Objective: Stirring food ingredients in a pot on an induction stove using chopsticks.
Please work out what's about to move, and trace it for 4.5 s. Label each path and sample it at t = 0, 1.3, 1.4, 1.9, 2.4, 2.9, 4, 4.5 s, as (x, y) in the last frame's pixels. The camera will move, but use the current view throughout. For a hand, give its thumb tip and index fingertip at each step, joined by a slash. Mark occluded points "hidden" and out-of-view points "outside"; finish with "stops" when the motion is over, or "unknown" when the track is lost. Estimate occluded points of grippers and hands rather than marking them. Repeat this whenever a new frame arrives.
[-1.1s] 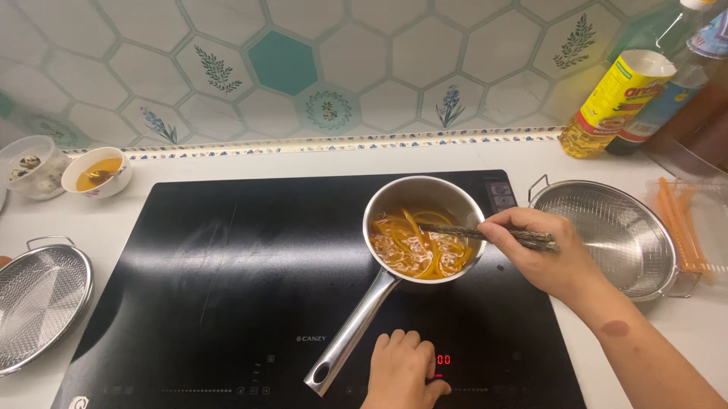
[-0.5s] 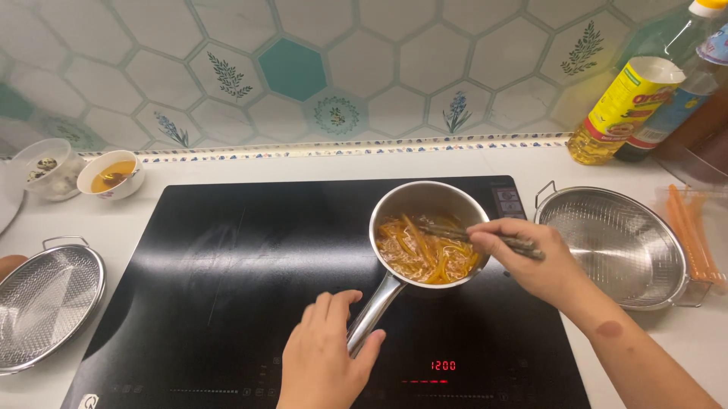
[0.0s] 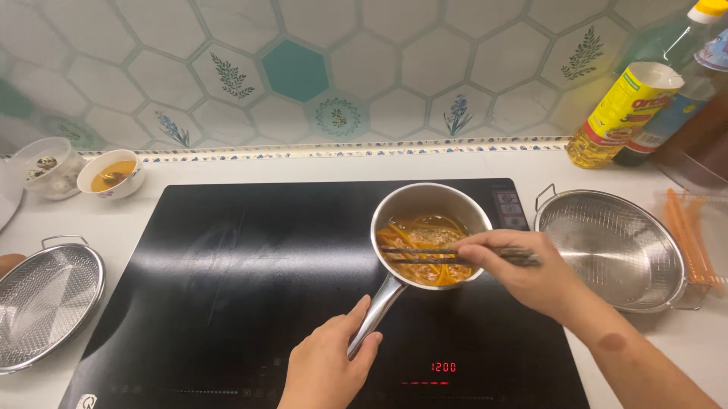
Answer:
pair of dark chopsticks: (461, 257) (473, 251) (480, 247) (515, 241) (482, 254) (471, 245) (487, 260) (511, 237)
left hand: (375, 336)/(366, 295) (373, 337)/(363, 298) (369, 335)/(363, 294) (348, 304)/(345, 271) stops
right hand: (469, 255)/(460, 247) (478, 251)/(469, 241) (492, 239)/(477, 239) (523, 225)/(517, 232) (487, 249)/(485, 247) (472, 246)/(470, 238) (500, 251)/(489, 251) (523, 227)/(516, 228)

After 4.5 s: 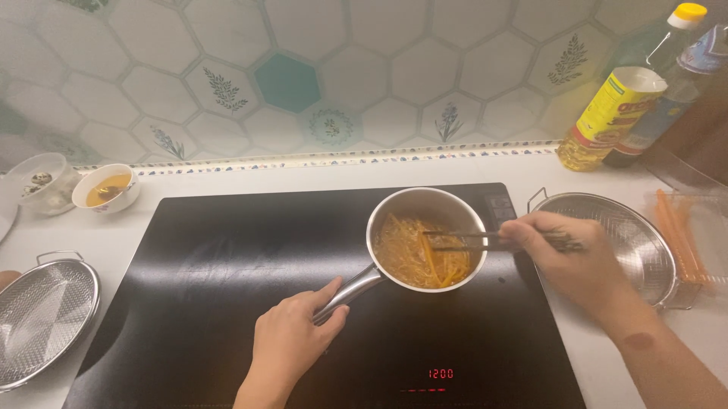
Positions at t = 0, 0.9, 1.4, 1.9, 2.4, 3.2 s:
pair of dark chopsticks: (500, 241) (470, 245) (470, 251) (480, 257) (478, 268) (493, 239)
right hand: (511, 230)/(505, 232) (479, 232)/(474, 237) (474, 247)/(472, 243) (469, 244)/(476, 244) (479, 250)/(477, 260) (503, 217)/(493, 225)

